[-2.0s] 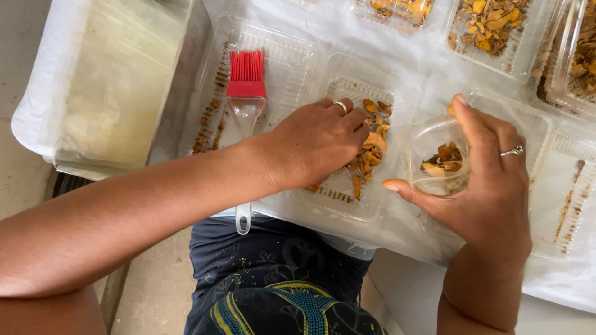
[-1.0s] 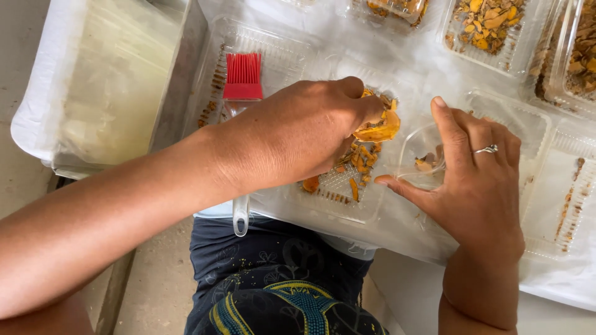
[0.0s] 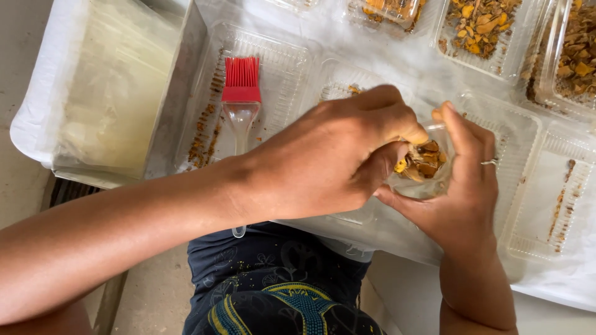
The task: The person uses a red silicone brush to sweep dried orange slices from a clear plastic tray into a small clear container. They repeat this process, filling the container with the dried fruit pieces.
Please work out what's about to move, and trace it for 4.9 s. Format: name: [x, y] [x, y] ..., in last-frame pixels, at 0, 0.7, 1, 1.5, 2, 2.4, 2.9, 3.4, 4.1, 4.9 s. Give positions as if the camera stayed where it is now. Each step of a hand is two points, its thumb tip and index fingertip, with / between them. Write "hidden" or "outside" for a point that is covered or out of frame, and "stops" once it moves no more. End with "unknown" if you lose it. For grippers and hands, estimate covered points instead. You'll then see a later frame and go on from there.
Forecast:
small clear plastic bag: [422, 162] [489, 157] [478, 160] [440, 162] [415, 168] [410, 174] [505, 176] [461, 169] [432, 171] [424, 182]
left hand: [386, 145]/[417, 144] [356, 184]/[386, 120] [352, 159]/[368, 131] [325, 152]/[355, 141] [316, 133]/[356, 141] [406, 169]/[412, 146] [345, 179]/[369, 133] [316, 175]/[343, 146] [324, 161]/[346, 163] [374, 173]/[446, 135]
right hand: [377, 185]/[454, 111] [413, 188]/[550, 103] [407, 189]/[532, 104] [387, 196]/[466, 112] [368, 203]/[428, 118] [377, 174]/[425, 130] [438, 214]/[557, 131] [398, 208]/[502, 116] [376, 211]/[459, 118] [377, 198]/[435, 126]

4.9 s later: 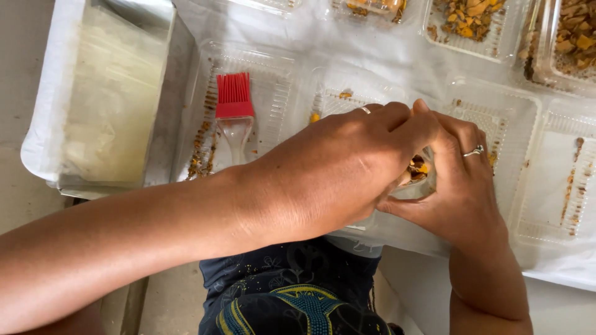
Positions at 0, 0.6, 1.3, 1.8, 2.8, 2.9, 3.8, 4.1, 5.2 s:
small clear plastic bag: [416, 171] [525, 170] [436, 164] [442, 145] [507, 128] [498, 133] [489, 129] [484, 133] [468, 145]
left hand: [359, 166]/[426, 123] [360, 153]/[416, 149] [435, 227]/[425, 150] [408, 157]/[416, 163] [369, 185]/[370, 115] [367, 184]/[374, 118] [343, 139]/[349, 145] [316, 186]/[340, 128] [295, 170]/[307, 155]
right hand: [371, 191]/[422, 113] [449, 224]/outside [399, 146]/[502, 118] [405, 175]/[568, 100] [432, 162]/[581, 71] [423, 166]/[573, 79] [420, 165]/[556, 79] [419, 166]/[548, 83] [410, 178]/[525, 89]

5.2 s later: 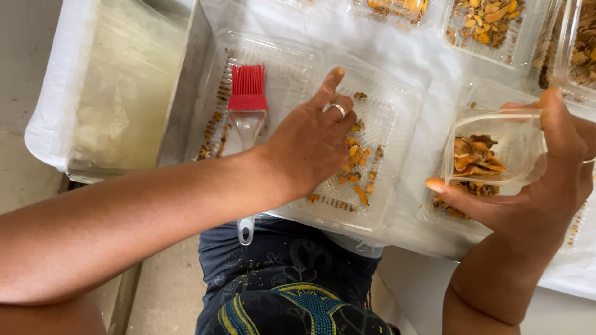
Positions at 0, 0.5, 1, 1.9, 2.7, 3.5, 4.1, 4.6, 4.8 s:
small clear plastic bag: [492, 149] [490, 154] [483, 155] [465, 158] [509, 198] [511, 167] [508, 169] [496, 164] [496, 165]
left hand: [309, 167]/[320, 153] [338, 146]/[332, 154] [343, 150]/[354, 151] [358, 159]/[370, 170] [458, 161]/[537, 159] [354, 114]/[358, 103] [351, 149]/[351, 153] [340, 145]/[348, 153] [350, 149]/[364, 157]
right hand: [428, 179]/[555, 96] [423, 182]/[548, 103] [421, 184]/[542, 105] [412, 192]/[516, 108] [462, 200]/[559, 115] [447, 213]/[551, 111] [446, 216]/[542, 113] [441, 215]/[530, 105] [440, 215]/[524, 112]

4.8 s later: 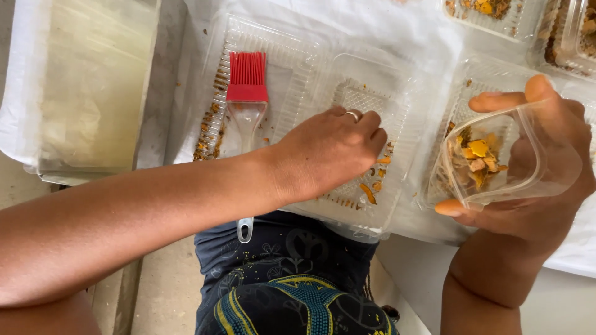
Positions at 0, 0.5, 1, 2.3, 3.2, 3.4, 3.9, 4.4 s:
small clear plastic bag: [499, 155] [495, 155] [490, 156] [472, 154] [472, 156] [469, 159] [467, 160] [452, 164]
left hand: [343, 139]/[357, 147] [371, 195]/[386, 142] [374, 153]/[378, 155] [326, 157]/[339, 146] [347, 173]/[371, 167] [349, 167]/[342, 176] [346, 163]/[360, 153] [342, 170]/[345, 180]
right hand: [438, 209]/[531, 97] [435, 208]/[536, 85] [432, 209]/[531, 87] [424, 210]/[510, 88] [424, 209]/[509, 88] [421, 210]/[506, 92] [419, 209]/[500, 97] [413, 215]/[484, 99]

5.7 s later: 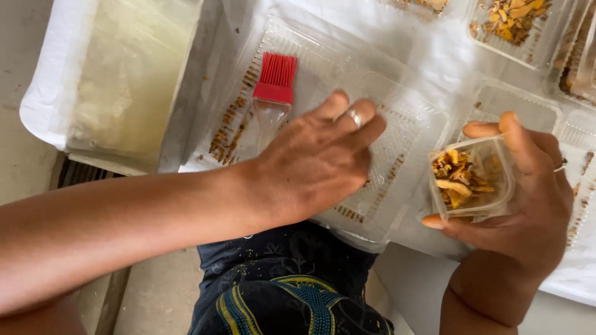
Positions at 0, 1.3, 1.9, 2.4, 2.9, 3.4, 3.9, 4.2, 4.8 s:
small clear plastic bag: [470, 179] hidden [480, 194] [492, 205] [428, 156] [356, 209] [372, 209] [368, 188] [362, 165]
left hand: [344, 162]/[337, 159] [482, 175]/[472, 184] [422, 235]/[443, 229] [409, 219]/[398, 217] [290, 187]/[269, 161] [356, 202]/[351, 199] [344, 203]/[332, 192] [350, 162]/[332, 150] [259, 157]/[271, 121]
right hand: [426, 217]/[514, 119] [427, 221]/[514, 124] [428, 176]/[585, 163] [548, 203]/[525, 149] [491, 135]/[479, 136] [405, 186]/[405, 168] [439, 191]/[439, 164] [451, 162]/[446, 152] [420, 195]/[446, 180]

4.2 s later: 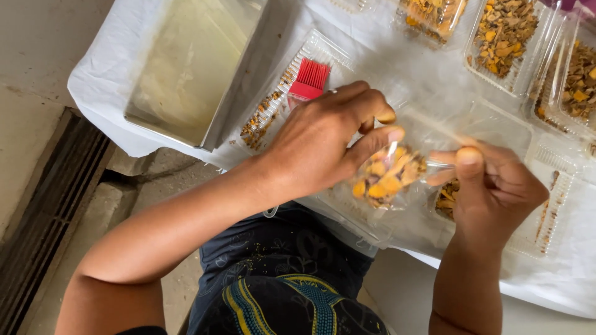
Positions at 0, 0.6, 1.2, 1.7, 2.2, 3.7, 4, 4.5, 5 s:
small clear plastic bag: [400, 166] [384, 157] [384, 157] [416, 147] outside outside outside outside hidden
red silicone brush: [304, 97] [304, 106] [267, 162] [278, 172] outside [77, 78] [106, 73] [140, 77] [55, 110]
clear plastic clamshell tray: [346, 82] [346, 82] [341, 138] [342, 121] outside [105, 8] [124, 2] outside hidden
clear plastic clamshell tray: [521, 160] [521, 160] [521, 160] [521, 160] [521, 160] [521, 160] [521, 160] [521, 160] [595, 166]
left hand: [397, 136]/[377, 129] [290, 146]/[305, 114] [278, 196]/[275, 171] [285, 197]/[275, 195] [78, 96]/[67, 88] [115, 83]/[110, 90] [141, 80]/[135, 84] [163, 104]/[151, 88] [95, 112]/[76, 86]
right hand: [466, 151]/[460, 145] [431, 188]/[453, 176] [377, 243]/[383, 224] [396, 244]/[415, 232] [260, 57]/[257, 30] [225, 27]/outside [323, 130]/[336, 60] [484, 234]/[523, 208] [419, 228]/[424, 214]

